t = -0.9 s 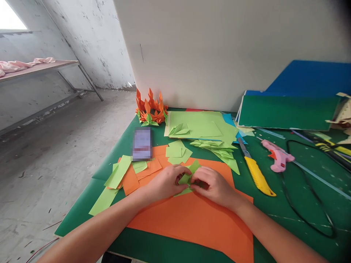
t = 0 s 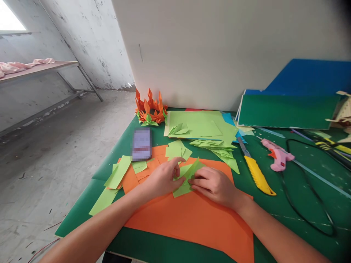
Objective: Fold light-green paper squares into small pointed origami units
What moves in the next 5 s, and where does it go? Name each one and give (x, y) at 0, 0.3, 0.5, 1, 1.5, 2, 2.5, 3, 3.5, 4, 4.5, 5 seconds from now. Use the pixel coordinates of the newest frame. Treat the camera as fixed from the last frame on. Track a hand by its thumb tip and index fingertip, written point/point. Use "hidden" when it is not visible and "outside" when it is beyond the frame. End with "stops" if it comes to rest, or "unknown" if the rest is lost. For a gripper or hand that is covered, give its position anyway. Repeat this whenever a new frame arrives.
light-green origami paper piece: (187, 180) (188, 178) (188, 179) (187, 175) (186, 175) (186, 175) (190, 179) (193, 183) (194, 183) (194, 183) (188, 182) (193, 184)
left hand: (183, 180)/(185, 165) (182, 182)/(187, 168) (183, 181)/(186, 176) (180, 192)/(180, 194) (177, 192)/(175, 200) (179, 192)/(182, 194) (177, 185)/(181, 187) (174, 189)/(188, 184) (173, 188)/(189, 184) (174, 182)/(187, 181) (146, 138)/(144, 134) (188, 178)/(189, 180)
right hand: (195, 185)/(189, 184) (195, 185)/(190, 185) (195, 184)/(192, 186) (195, 184)/(193, 188) (195, 184)/(193, 188) (196, 186)/(197, 188) (199, 173)/(188, 166) (198, 174)/(191, 166) (197, 171)/(189, 164) (196, 172)/(191, 174) stops

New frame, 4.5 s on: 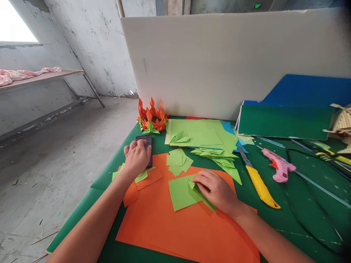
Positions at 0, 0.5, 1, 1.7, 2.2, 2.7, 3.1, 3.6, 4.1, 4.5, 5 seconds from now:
light-green origami paper piece: (190, 193) (195, 195) stops
left hand: (148, 146)/(146, 142) (190, 188)/(192, 190) (187, 194)/(193, 194) (187, 191)/(193, 192) (182, 192)/(193, 189) (182, 193)/(193, 189) (182, 195)/(195, 189) (183, 197)/(196, 188) (182, 198)/(196, 189) (182, 196)/(192, 193) (185, 193)/(193, 193)
right hand: (199, 181)/(193, 184) (197, 182)/(193, 184) (198, 184)/(192, 186) (199, 185)/(193, 186) (200, 185)/(192, 184) (206, 181)/(198, 183) (199, 182)/(199, 185) (198, 183)/(198, 183) (199, 184)/(196, 181) (198, 184)/(195, 188) (197, 188)/(193, 192)

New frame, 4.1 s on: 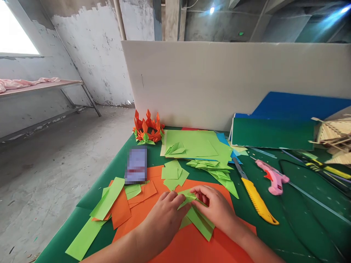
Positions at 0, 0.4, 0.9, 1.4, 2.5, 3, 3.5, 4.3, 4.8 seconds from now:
light-green origami paper piece: (194, 213) (193, 213) (193, 213) (194, 215) (194, 214) (194, 214) (195, 214) (193, 213) (194, 221)
left hand: (178, 217)/(193, 206) (178, 215)/(188, 210) (182, 211)/(190, 210) (182, 211)/(191, 211) (179, 213)/(188, 209) (180, 214)/(191, 209) (180, 215)/(192, 207) (183, 213)/(190, 210) (180, 212)/(188, 217)
right hand: (196, 200)/(192, 197) (195, 200)/(192, 205) (194, 205)/(190, 209) (195, 205)/(191, 209) (195, 206)/(191, 209) (195, 206)/(192, 209) (200, 209)/(199, 214) (202, 206)/(199, 203) (198, 216)/(194, 215)

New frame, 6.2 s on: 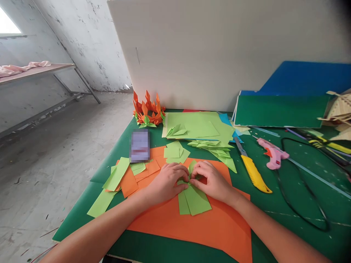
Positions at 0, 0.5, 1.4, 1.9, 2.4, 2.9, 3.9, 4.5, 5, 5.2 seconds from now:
left hand: (189, 186)/(188, 184) (184, 187)/(184, 189) (180, 189)/(186, 193) (181, 189)/(190, 195) (181, 188)/(190, 194) (180, 186)/(185, 192) (181, 185)/(182, 191) (180, 185)/(190, 185) (193, 184)/(193, 179) (191, 184)/(195, 184)
right hand: (190, 179)/(194, 181) (192, 178)/(196, 181) (192, 177)/(196, 180) (190, 177)/(194, 179) (196, 175)/(193, 179) (199, 174)/(198, 180) (208, 180)/(204, 185) (199, 181)/(196, 181) (202, 175)/(197, 174) (201, 176)/(196, 177)

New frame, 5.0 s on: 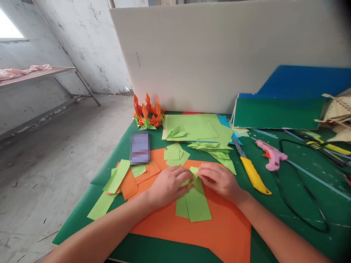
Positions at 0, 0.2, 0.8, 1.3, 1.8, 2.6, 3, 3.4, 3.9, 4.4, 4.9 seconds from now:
light-green origami paper piece: (194, 196) (194, 195) (200, 196) stops
left hand: (193, 186)/(193, 181) (191, 186)/(195, 185) (200, 199)/(198, 199) (193, 199)/(200, 193) (196, 202)/(202, 192) (196, 202)/(203, 191) (196, 202)/(202, 191) (196, 201)/(203, 190) (196, 201)/(203, 191) (197, 201)/(205, 191) (195, 201)/(198, 186)
right hand: (202, 176)/(197, 176) (201, 178)/(196, 178) (197, 173)/(196, 160) (195, 172)/(192, 175) (197, 173)/(193, 179) (196, 176)/(192, 180) (196, 175)/(193, 180) (195, 176)/(192, 180) (196, 175)/(193, 180) (203, 173)/(195, 178) (198, 185)/(194, 179)

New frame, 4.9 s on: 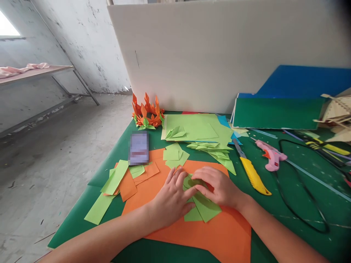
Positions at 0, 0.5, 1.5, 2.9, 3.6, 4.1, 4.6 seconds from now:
left hand: (194, 202)/(197, 187) (173, 182)/(188, 180) (189, 186)/(188, 190) (187, 190)/(190, 195) (187, 195)/(189, 196) (193, 190)/(188, 190) (191, 187)/(189, 193)
right hand: (198, 186)/(193, 180) (200, 186)/(192, 187) (196, 186)/(198, 189) (194, 190)/(194, 192) (199, 188)/(196, 188) stops

